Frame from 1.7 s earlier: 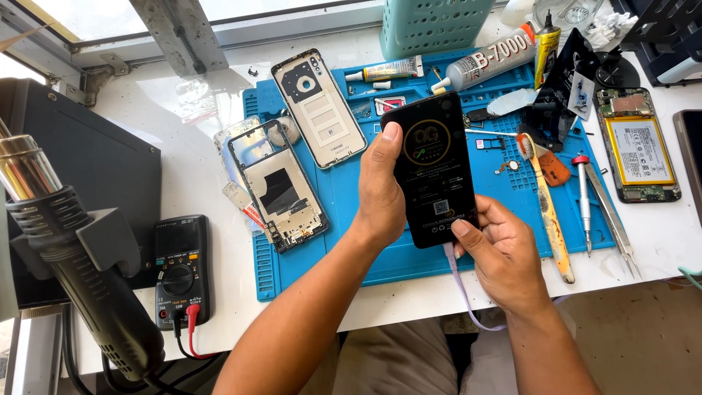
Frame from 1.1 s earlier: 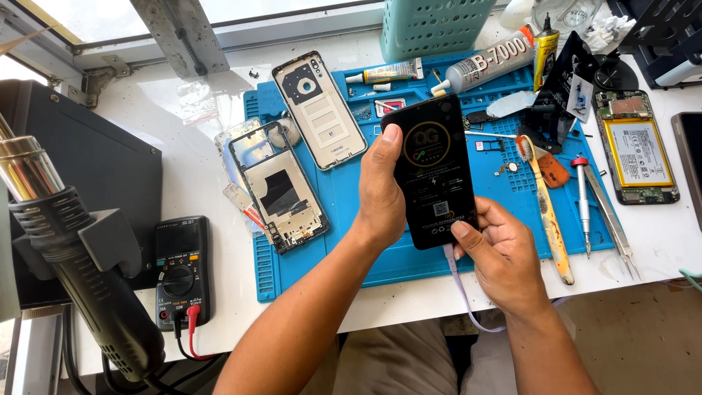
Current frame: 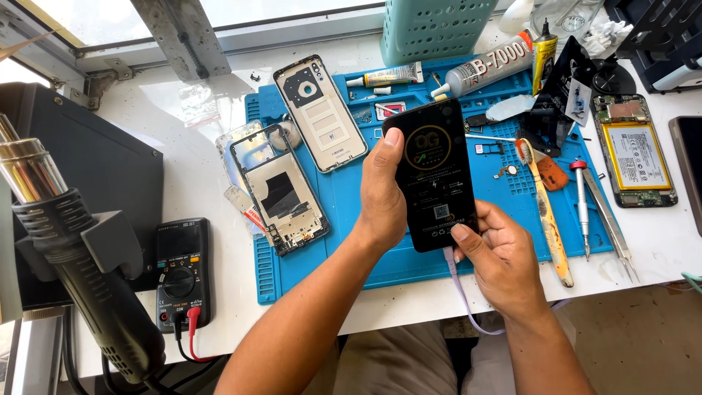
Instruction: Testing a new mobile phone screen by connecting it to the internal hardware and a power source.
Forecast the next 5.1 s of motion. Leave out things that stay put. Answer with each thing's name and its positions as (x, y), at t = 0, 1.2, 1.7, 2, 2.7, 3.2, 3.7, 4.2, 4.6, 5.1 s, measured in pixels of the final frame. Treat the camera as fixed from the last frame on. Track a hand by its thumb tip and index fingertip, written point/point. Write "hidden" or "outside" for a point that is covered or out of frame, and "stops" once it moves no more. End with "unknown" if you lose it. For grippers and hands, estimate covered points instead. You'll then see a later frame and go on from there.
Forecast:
left hand: (397, 141)/(428, 122) (429, 139)/(428, 142) (420, 131)/(420, 136) (423, 134)/(421, 137) (422, 134)/(422, 136) (423, 137)/(423, 137) (423, 137)/(423, 138) (411, 130)/(413, 133) stops
right hand: (457, 227)/(451, 207) (457, 228)/(453, 206) (460, 227)/(457, 201) (456, 230)/(455, 204) (456, 236)/(457, 203) (455, 237)/(458, 206) stops

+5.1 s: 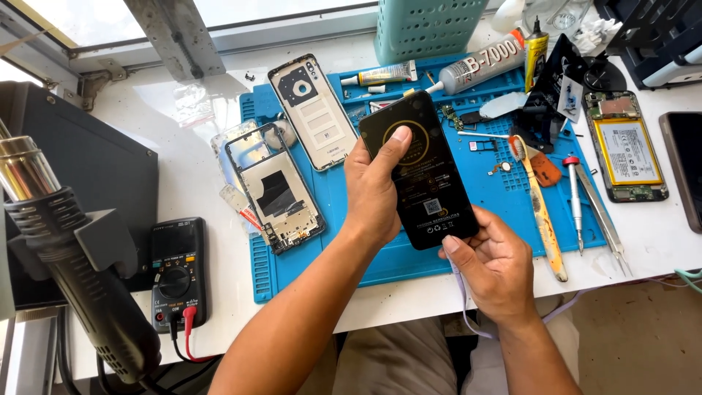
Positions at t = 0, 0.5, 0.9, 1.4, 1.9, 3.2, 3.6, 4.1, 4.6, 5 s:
black smartphone with open back: (419, 170) (425, 175) (445, 165) (422, 174) (445, 184) (479, 223) (466, 199) (462, 191) (452, 180) (453, 188)
lavender charging cable: (471, 328) (471, 331) (478, 322) (537, 310) (466, 336) (470, 364) (473, 353) (476, 352) (485, 340) (479, 342)
left hand: (408, 128)/(408, 130) (415, 134)/(415, 133) (416, 134)/(433, 132) (443, 154)/(445, 133) (446, 189)/(490, 148) (475, 237)/(489, 222) (460, 206)/(497, 190) (459, 201)/(488, 190) (454, 193)/(493, 152) (460, 201)/(498, 159)
right hand: (448, 240)/(455, 208) (447, 242)/(454, 205) (462, 234)/(471, 202) (429, 254)/(436, 214) (472, 251)/(485, 224) (504, 197)/(466, 208) (504, 211)/(470, 189) (483, 214)/(463, 208) (486, 220)/(462, 211) (479, 223)/(478, 249)

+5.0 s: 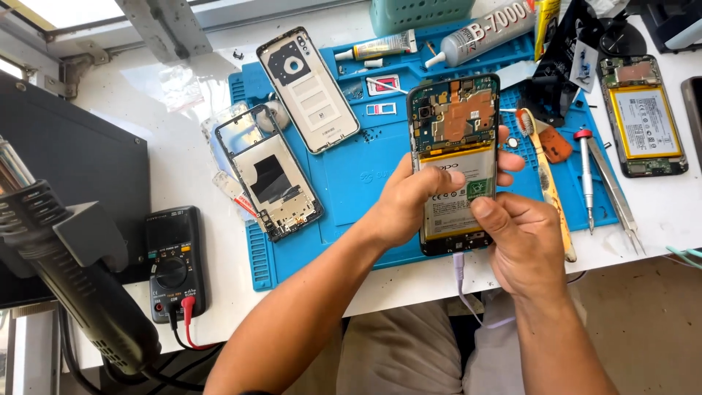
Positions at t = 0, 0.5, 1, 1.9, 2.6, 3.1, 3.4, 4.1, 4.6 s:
black smartphone with open back: (455, 165) (462, 173) (460, 176) (447, 169) (464, 185) (469, 192) (467, 191) (471, 195) (470, 199)
yellow toothbrush: (547, 182) (547, 182) (547, 182) (574, 180) (564, 177) (535, 181) stops
lavender charging cable: (483, 324) (484, 329) (484, 327) (482, 337) (486, 343) (483, 343) (481, 342) (475, 337) (476, 339)
left hand: (462, 178)/(503, 131) (465, 188)/(509, 145) (463, 183)/(502, 147) (438, 143)/(499, 134) (427, 132)/(527, 157) (434, 141)/(532, 169) (433, 140)/(528, 169) (432, 142)/(529, 178) (432, 141)/(530, 177)
right hand: (482, 200)/(482, 228) (499, 189)/(470, 185) (477, 212)/(472, 204) (551, 215)/(585, 194) (553, 214)/(571, 182) (533, 198)/(539, 169) (530, 195)/(538, 169) (538, 195)/(543, 172) (539, 195)/(542, 170)

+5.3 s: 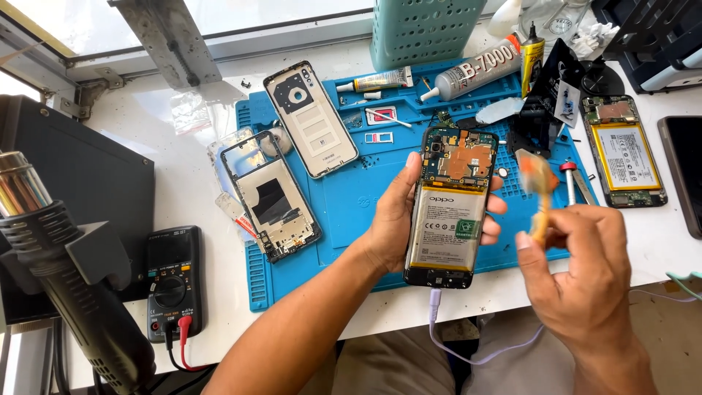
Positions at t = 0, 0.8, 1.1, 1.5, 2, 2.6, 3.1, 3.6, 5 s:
black smartphone with open back: (451, 207) (446, 203) (449, 203) (443, 201) (441, 204) (425, 198) (413, 208) (415, 204) (441, 208)
yellow toothbrush: (541, 217) (491, 214) (477, 215) (515, 211) (483, 218) (548, 204) (525, 197) (526, 184) (552, 218)
lavender charging cable: (474, 363) (473, 353) (474, 353) (479, 353) (491, 358) (482, 344) (478, 355) (479, 350) (501, 378)
left hand: (413, 154)/(498, 181) (411, 152)/(488, 168) (414, 154)/(492, 176) (407, 154)/(483, 174) (408, 156)/(482, 171) (394, 149)/(465, 161) (380, 156)/(456, 165) (381, 151)/(454, 163) (405, 153)/(486, 168)
right hand: (526, 238)/(543, 218) (511, 239)/(514, 212) (491, 245)/(497, 218) (525, 237)/(528, 211) (495, 247)/(500, 220) (535, 229)/(542, 216) (525, 224)/(530, 196) (510, 220)/(526, 193) (469, 231)/(451, 238)

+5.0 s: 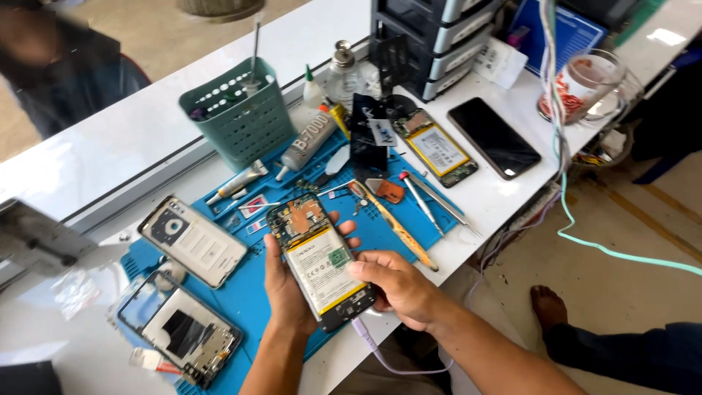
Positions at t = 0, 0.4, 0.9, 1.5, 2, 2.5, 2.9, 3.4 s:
black smartphone with open back: (320, 261) (331, 268) (330, 268) (327, 271) (311, 269) (306, 268) (307, 270) (305, 274)
lavender charging cable: (422, 372) (420, 391) (416, 385) (409, 387) (404, 375) stops
left hand: (266, 237)/(336, 216) (280, 237)/(354, 225) (281, 237)/(356, 226) (279, 236)/(353, 228) (261, 238)/(334, 223) (256, 238)/(325, 221) (257, 239)/(325, 223) (256, 244)/(329, 220)
right hand: (352, 267)/(346, 278) (353, 266)/(337, 280) (348, 270)/(344, 295) (338, 288)/(334, 295) (330, 312)/(322, 294) (323, 321)/(330, 302) (323, 322)/(333, 304) (320, 328)/(341, 311)

